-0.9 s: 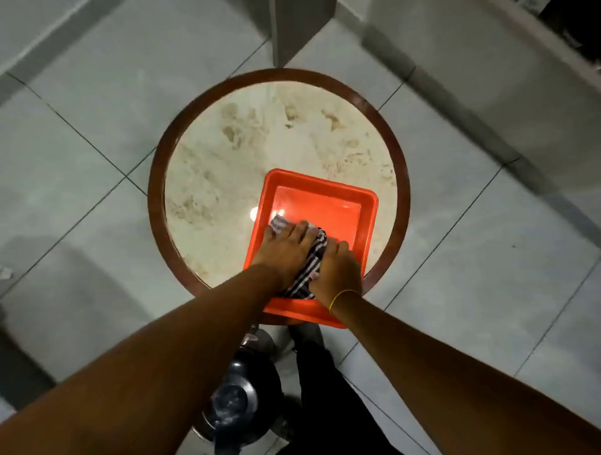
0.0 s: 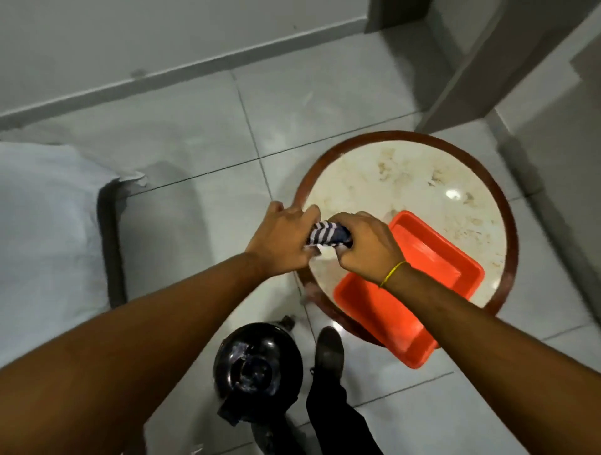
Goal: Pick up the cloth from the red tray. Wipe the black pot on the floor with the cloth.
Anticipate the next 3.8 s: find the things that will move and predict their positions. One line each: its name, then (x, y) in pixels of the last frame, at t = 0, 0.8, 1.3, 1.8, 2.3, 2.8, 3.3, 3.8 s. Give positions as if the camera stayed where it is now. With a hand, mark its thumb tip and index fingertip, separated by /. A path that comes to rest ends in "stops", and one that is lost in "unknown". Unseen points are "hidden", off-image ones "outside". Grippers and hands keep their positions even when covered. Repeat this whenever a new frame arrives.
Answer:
black and white checked cloth: (327, 235) (243, 361) (238, 370) (243, 345) (289, 360) (242, 334) (235, 385) hidden
black pot: (257, 371) (257, 371) (271, 363) (266, 367) (271, 369) (243, 359) (260, 357) (258, 362)
left hand: (318, 253)/(313, 226) (254, 389)/(244, 366) (212, 393)/(227, 395) (207, 397)/(222, 409) (210, 401)/(226, 409) (203, 407)/(225, 411) (235, 409)/(226, 408) (208, 394)/(220, 409)
right hand: (343, 250)/(333, 231) (261, 389)/(249, 358) (231, 398)/(215, 378) (225, 358)/(224, 335) (285, 353)/(300, 350) (225, 339)/(235, 316) (241, 406)/(219, 393) unknown

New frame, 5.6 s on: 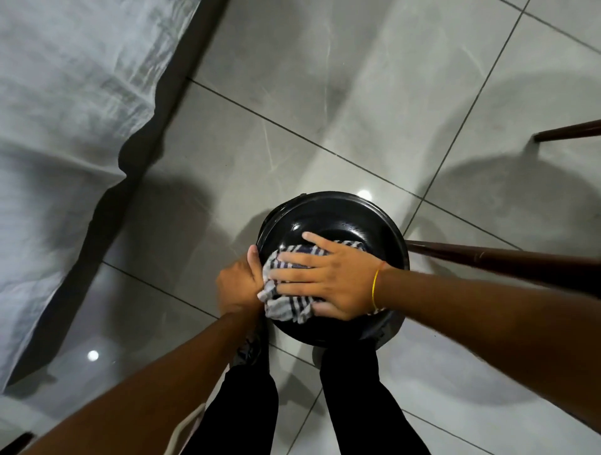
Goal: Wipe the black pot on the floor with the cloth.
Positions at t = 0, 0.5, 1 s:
black and white checked cloth: (305, 280) (313, 296) (322, 314)
left hand: (253, 248)/(257, 278) (254, 249)/(259, 279) (259, 250)/(257, 265)

